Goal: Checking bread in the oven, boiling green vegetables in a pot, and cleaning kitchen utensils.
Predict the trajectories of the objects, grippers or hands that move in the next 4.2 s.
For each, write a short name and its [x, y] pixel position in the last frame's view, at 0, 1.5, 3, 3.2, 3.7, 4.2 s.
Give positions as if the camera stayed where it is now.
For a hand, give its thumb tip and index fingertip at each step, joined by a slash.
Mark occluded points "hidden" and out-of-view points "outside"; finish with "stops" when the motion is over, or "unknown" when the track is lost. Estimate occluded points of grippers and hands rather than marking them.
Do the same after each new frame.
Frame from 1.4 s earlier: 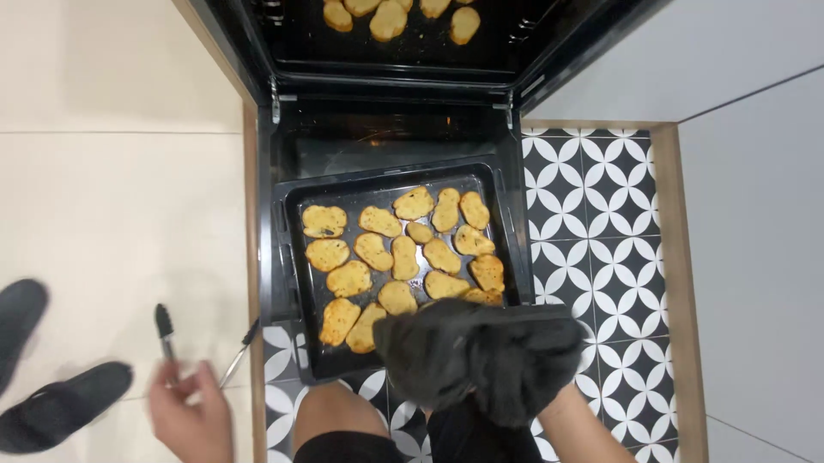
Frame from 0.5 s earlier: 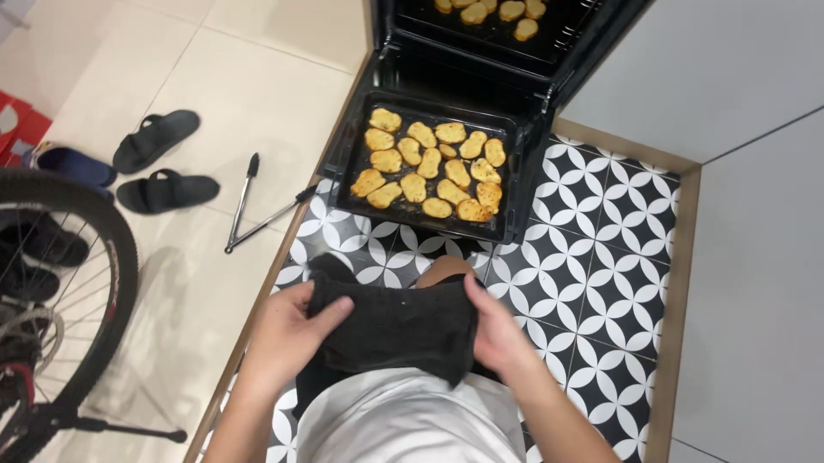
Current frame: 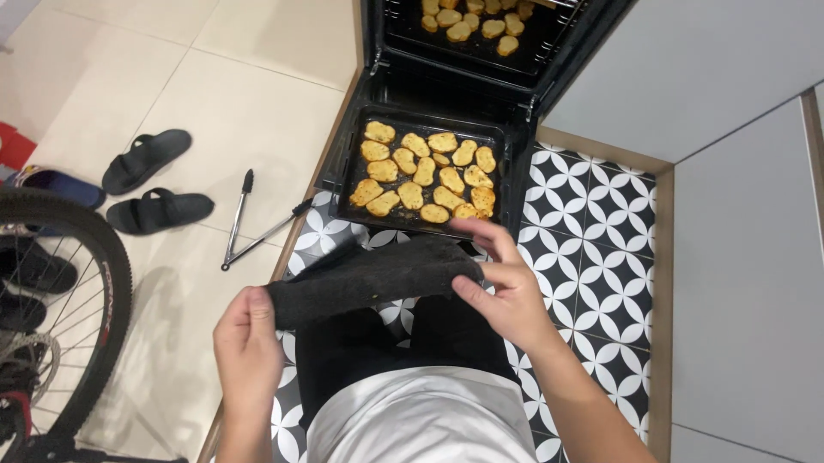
black baking tray full of bread slices: [425, 172] [425, 172] [429, 162] [436, 152] [439, 167] [438, 168]
metal tongs with black tips: [251, 229] [251, 229] [236, 251] [272, 275] [374, 276] [375, 278]
black cloth: [373, 279] [305, 207] [501, 226] [503, 230] [508, 244] [507, 244]
left hand: [265, 292]/[284, 305] [322, 219]/[295, 219] [256, 228]/[248, 244] [278, 229]/[290, 245] [384, 243]/[395, 250] [392, 248]/[400, 248]
right hand: [452, 284]/[445, 270] [354, 200]/[343, 199] [498, 224]/[515, 234] [499, 226]/[509, 241] [504, 244]/[509, 243] [505, 248]/[509, 237]

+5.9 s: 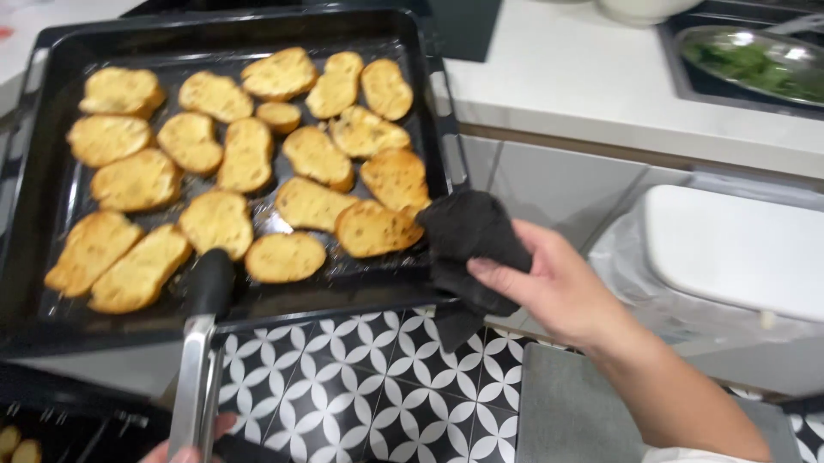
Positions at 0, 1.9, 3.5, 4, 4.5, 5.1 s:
black cloth: [472, 257] [302, 374] [25, 388] [13, 385] [17, 405] outside
right hand: [475, 272]/[459, 248] [291, 330]/[269, 345] [13, 382]/[29, 386] outside/[23, 383] [13, 399]/[31, 402] outside

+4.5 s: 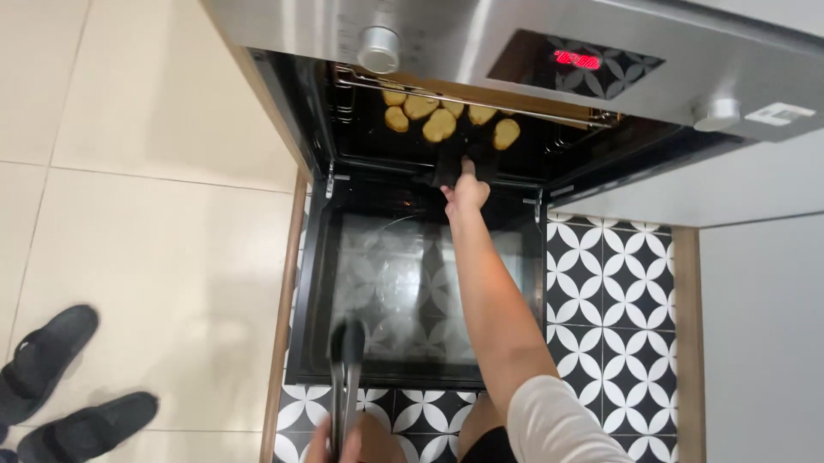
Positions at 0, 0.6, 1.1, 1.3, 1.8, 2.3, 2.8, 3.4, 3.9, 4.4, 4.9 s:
black baking tray with fewer bread slices: [445, 122] [438, 129] [438, 107] [437, 113] [439, 130] [441, 146] [442, 161] [443, 162] [442, 206] [421, 306] [426, 308]
metal tongs with black tips: hidden [341, 215] [355, 179] [358, 183] [358, 209] [361, 236] [351, 237] [381, 255] [376, 329] [351, 451] [368, 438]
black cloth: [461, 165] [464, 154] [460, 138] [462, 145] [461, 173] [468, 233] [571, 230] [559, 222] [549, 295] [531, 395] [527, 402]
right hand: [468, 161]/[463, 171] [459, 195]/[462, 162] [455, 161]/[452, 145] [455, 163]/[452, 147] [457, 189]/[451, 176] [487, 253]/[486, 230] [596, 228]/[566, 228] [553, 229]/[553, 211] [545, 300]/[544, 287] [525, 402]/[523, 384] [523, 405]/[521, 389]

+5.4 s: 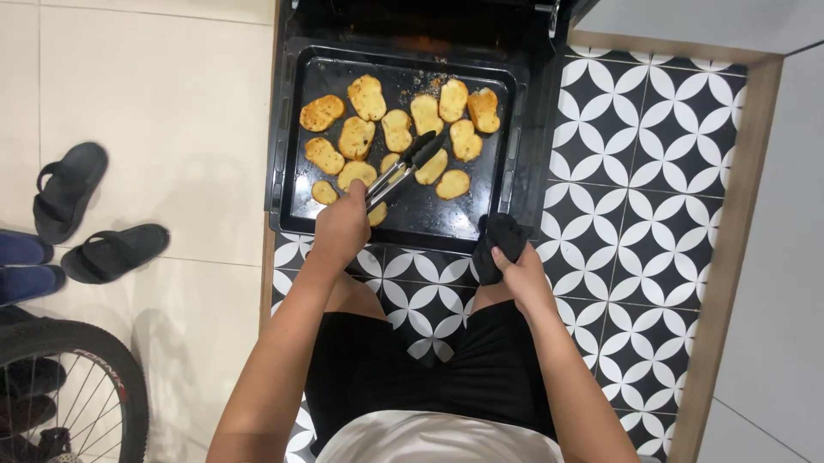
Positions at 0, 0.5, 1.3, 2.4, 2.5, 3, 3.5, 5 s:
black baking tray with fewer bread slices: [399, 144] [390, 157] [347, 157] [364, 182] [357, 190] [348, 203] [382, 42] outside
metal tongs with black tips: [393, 177] [311, 205] [187, 404] [264, 320] [265, 311] [264, 301] [284, 219] outside
black cloth: [498, 244] [473, 267] [364, 293] [478, 264] [472, 272] [471, 281] [546, 161] outside
left hand: [358, 211]/[358, 199] [333, 242]/[313, 236] [215, 455]/[222, 402] [258, 319]/[278, 325] [261, 309]/[280, 309] [268, 301]/[285, 301] [290, 225]/[309, 225] outside/[286, 29]
right hand: [493, 248]/[495, 235] [468, 266]/[470, 263] [401, 292]/[396, 293] [471, 262]/[488, 254] [467, 270]/[483, 263] [469, 279]/[476, 264] [545, 164]/[551, 142] outside

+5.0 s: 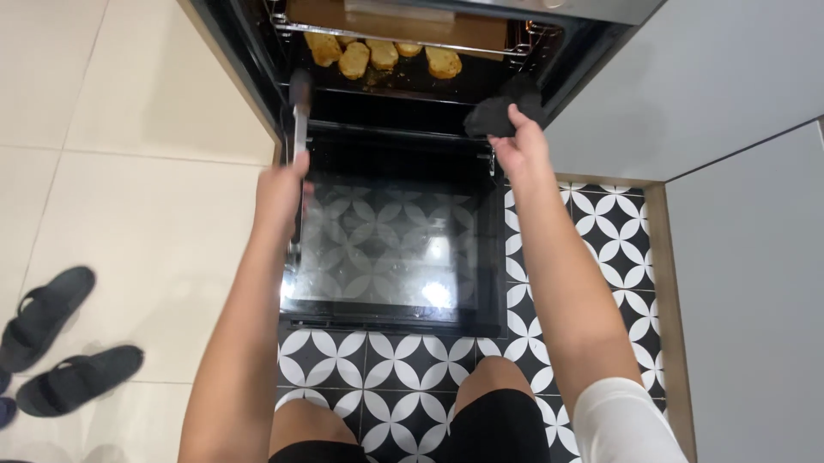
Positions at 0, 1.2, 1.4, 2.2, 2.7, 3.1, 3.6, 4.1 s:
black baking tray full of bread slices: hidden hidden hidden outside [611, 311] [371, 306] [350, 218] [367, 127]
black baking tray with fewer bread slices: [406, 64] hidden hidden hidden [359, 68] stops
metal tongs with black tips: [299, 148] outside outside outside [486, 459] [322, 427] [322, 346] [340, 220]
black cloth: [505, 112] hidden hidden outside outside [504, 393] [473, 276] [474, 176]
left hand: [303, 154]/[306, 176] outside outside outside outside [322, 455]/[336, 428] [323, 349]/[335, 338] [347, 221]/[354, 220]

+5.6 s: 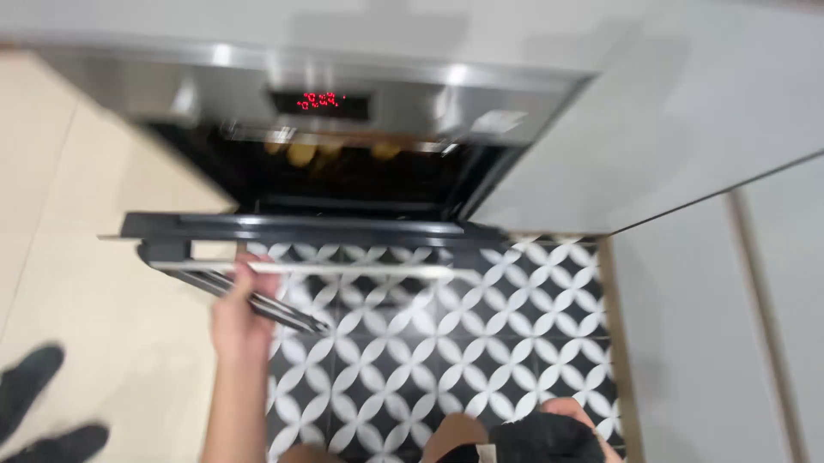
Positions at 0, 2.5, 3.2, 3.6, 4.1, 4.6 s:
right hand: [575, 446]/[557, 438] outside outside outside outside outside

